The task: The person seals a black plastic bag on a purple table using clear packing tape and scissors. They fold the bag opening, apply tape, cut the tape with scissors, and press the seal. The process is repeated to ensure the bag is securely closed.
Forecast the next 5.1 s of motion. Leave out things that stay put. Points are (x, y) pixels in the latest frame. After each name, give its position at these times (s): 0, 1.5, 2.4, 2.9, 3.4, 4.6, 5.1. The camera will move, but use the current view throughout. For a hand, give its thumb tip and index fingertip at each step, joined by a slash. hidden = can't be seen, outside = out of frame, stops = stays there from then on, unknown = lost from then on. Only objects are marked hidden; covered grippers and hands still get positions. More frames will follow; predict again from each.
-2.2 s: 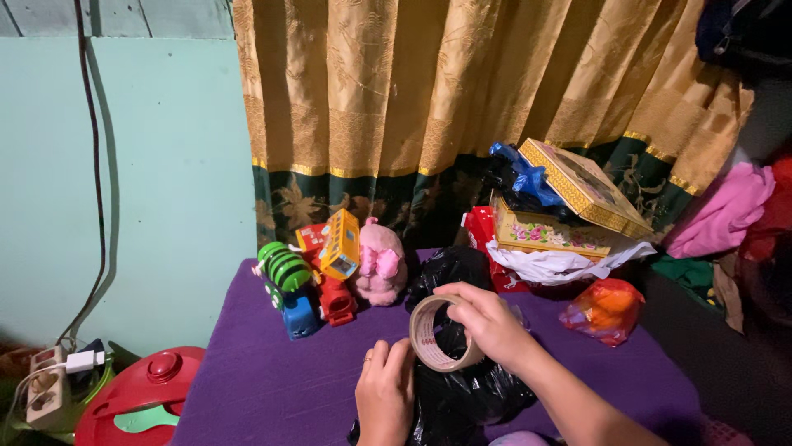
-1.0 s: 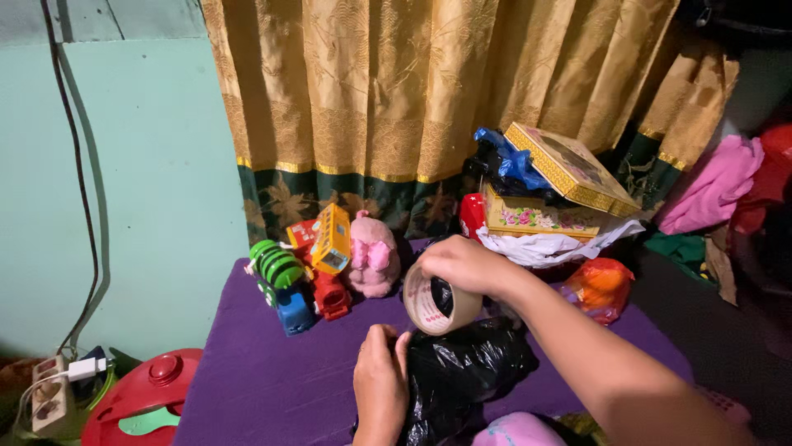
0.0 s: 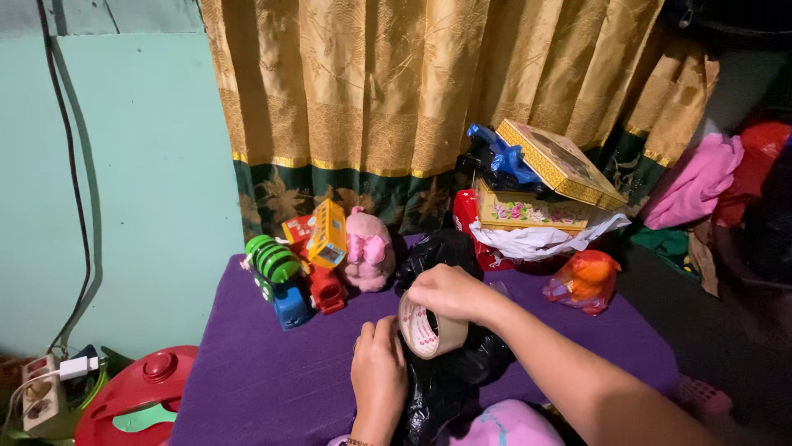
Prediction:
roll of clear packing tape: (433, 323) (438, 344) (437, 342) (438, 343) (447, 354) (472, 400) (468, 406)
long black plastic bag parcel: (443, 375) (440, 387) (418, 382) (425, 384) (423, 388) (434, 363) (426, 363)
left hand: (395, 333)/(393, 318) (399, 330)/(396, 321) (377, 339)/(379, 340) (415, 397)/(403, 331) (397, 374)/(406, 335) (384, 349)/(377, 348) (370, 350)/(376, 353)
right hand: (414, 295)/(416, 300) (424, 329)/(427, 307) (423, 327)/(426, 307) (426, 329)/(428, 309) (432, 338)/(432, 323) (451, 382)/(434, 359) (446, 391)/(429, 363)

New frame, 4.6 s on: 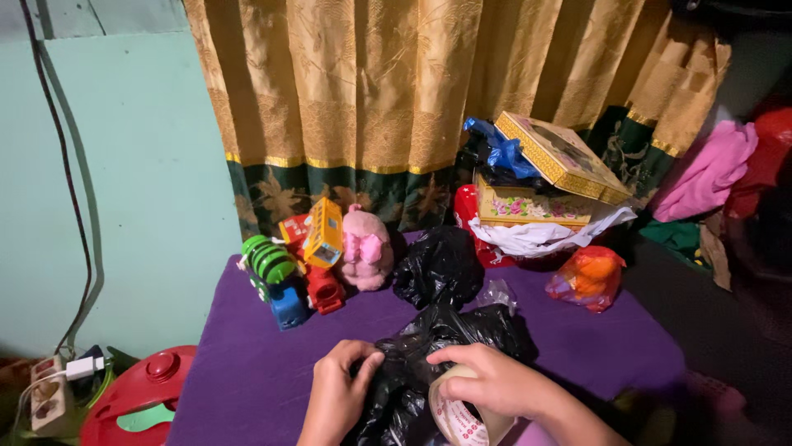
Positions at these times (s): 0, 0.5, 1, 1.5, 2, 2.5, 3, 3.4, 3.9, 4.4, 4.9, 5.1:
roll of clear packing tape: (468, 409) (463, 415) (460, 414) (437, 400) (442, 402) (430, 392) (426, 404) (433, 407) (431, 412) (427, 409) (418, 417) (422, 418)
long black plastic bag parcel: (427, 372) (421, 369) (418, 364) (426, 349) (425, 344) (416, 344) (406, 344) (402, 345) (407, 355) stops
left hand: (378, 355)/(372, 354) (366, 356)/(373, 357) (391, 399)/(391, 359) (403, 435)/(384, 341) (391, 372)/(369, 321) (449, 436)/(427, 394) (432, 427)/(414, 427) (447, 414)/(397, 385) (441, 416)/(406, 385) (427, 410)/(402, 394) (412, 414)/(390, 398) (404, 408)/(383, 402)
right hand: (446, 390)/(430, 366) (440, 400)/(424, 370) (438, 400)/(421, 370) (428, 425)/(419, 355) (429, 418)/(428, 345) (429, 392)/(421, 339) (456, 378)/(444, 333) (446, 373)/(437, 328) (457, 353)/(450, 322) (519, 354)/(498, 327) (525, 345)/(506, 325) (516, 337)/(512, 332)

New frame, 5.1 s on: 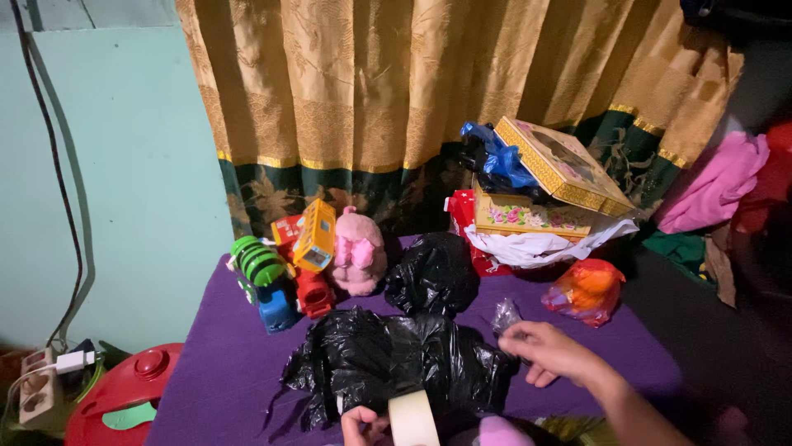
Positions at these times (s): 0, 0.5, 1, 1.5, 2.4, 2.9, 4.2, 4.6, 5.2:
roll of clear packing tape: (411, 424) (418, 427) (413, 427) (411, 426) (413, 428) (410, 424) (427, 417) (469, 413) (574, 366)
scissors with black and pink handles: (510, 347) (511, 344) (497, 348) (466, 381) (460, 387) (449, 388) (527, 308) (519, 343) (519, 343)
left hand: (393, 414)/(372, 406) (404, 420)/(394, 393) (405, 419)/(393, 393) (404, 419)/(392, 393) (404, 418)/(391, 391) (404, 416)/(390, 389) (417, 413)/(404, 379) (456, 409)/(453, 380) (574, 404)/(566, 319)
right hand: (510, 346)/(506, 340) (519, 364)/(520, 346) (522, 379)/(499, 362) (485, 401)/(483, 401) (478, 412)/(479, 404) (470, 412)/(474, 400) (524, 329)/(532, 319) (525, 328)/(522, 322) (578, 328)/(577, 324)

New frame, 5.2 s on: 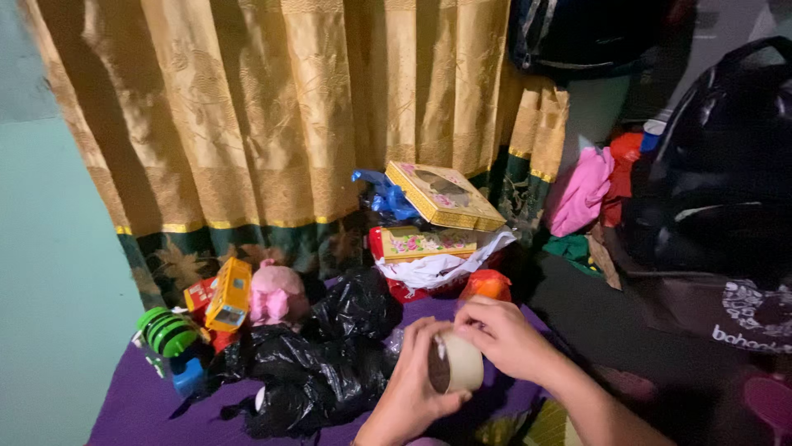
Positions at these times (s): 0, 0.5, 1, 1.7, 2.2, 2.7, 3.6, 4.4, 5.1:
roll of clear packing tape: (455, 363) (473, 334) (467, 333) (471, 344) (450, 359) stops
long black plastic bag parcel: (309, 378) (309, 378) (309, 378) (309, 378) (313, 379) (285, 389) (312, 395) stops
crumpled clear plastic scrap: (395, 343) (395, 343) (395, 343) (395, 343) (395, 343) (395, 343) (395, 343) (400, 355) (423, 334)
left hand: (465, 398)/(447, 325) (444, 374)/(434, 332) (448, 363)/(438, 356) (427, 351)/(421, 350) (303, 384)/(294, 371) (284, 417)/(269, 420) (254, 390)/(263, 394) (356, 378)/(345, 352) (333, 368)/(320, 348)
right hand: (460, 331)/(461, 328) (478, 315)/(476, 314) (473, 321)/(466, 315) (452, 363)/(454, 362) (360, 361)/(359, 349) (323, 387)/(325, 384) (321, 391)/(323, 333) (413, 360)/(396, 345) (418, 312)/(421, 305)

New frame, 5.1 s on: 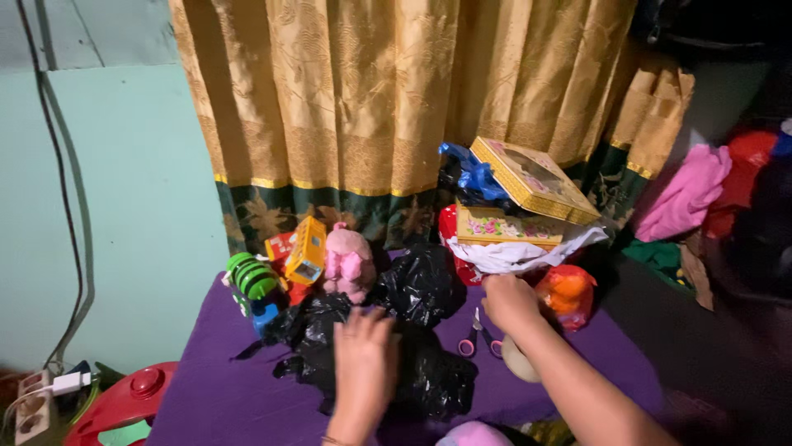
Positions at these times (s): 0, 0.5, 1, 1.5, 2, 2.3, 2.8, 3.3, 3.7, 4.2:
long black plastic bag parcel: (390, 363) (382, 367) (375, 361) (367, 381) (372, 387) (377, 378) (383, 379) (374, 396) (353, 402) (355, 384)
crumpled clear plastic scrap: (496, 322) (511, 311) stops
left hand: (398, 341)/(388, 319) (344, 340)/(326, 305) (344, 325)/(331, 312) (316, 349)/(317, 338) (301, 346)/(315, 351) (308, 340)/(316, 329) (322, 375)/(325, 340) (328, 380)/(321, 363) (310, 405)/(303, 398) (330, 444)/(309, 413)
right hand: (484, 300)/(487, 293) (363, 325)/(365, 316) (369, 327)/(373, 315) (372, 378)/(360, 324) (365, 373)/(357, 322) (384, 383)/(362, 319) (390, 380)/(364, 323) (380, 384)/(351, 335) (389, 360)/(376, 336) outside/(327, 413)

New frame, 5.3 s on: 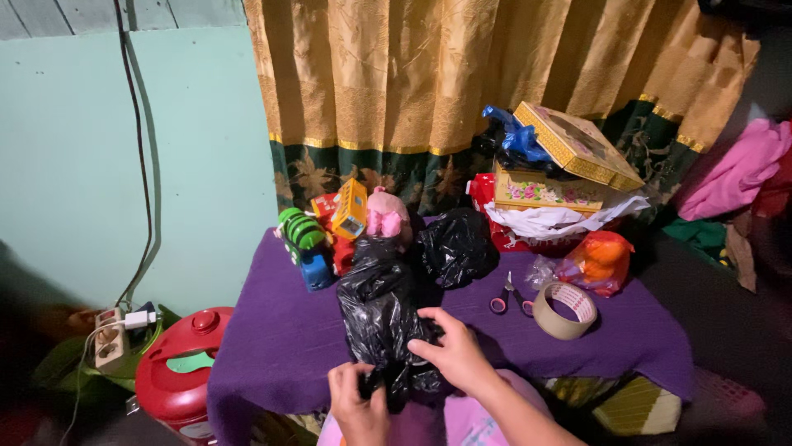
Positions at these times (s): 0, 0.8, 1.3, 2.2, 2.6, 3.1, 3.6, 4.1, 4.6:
long black plastic bag parcel: (386, 318) (395, 309) (397, 304) (400, 296) (401, 299) (404, 312) (399, 307) (397, 315) (404, 318)
left hand: (376, 381)/(368, 368) (395, 372)/(369, 361) (403, 365)/(391, 358) (395, 377)/(394, 363) (399, 356)/(393, 358) (394, 358)/(386, 359) (390, 356)/(387, 348) (396, 348)/(379, 342) (408, 353)/(385, 344)
right hand: (410, 344)/(415, 316) (411, 349)/(417, 341) (409, 352)/(411, 337) (405, 373)/(406, 366) (411, 386)/(406, 365) (431, 356)/(434, 341) (423, 356)/(427, 333) (428, 356)/(440, 330) (437, 347)/(439, 337)

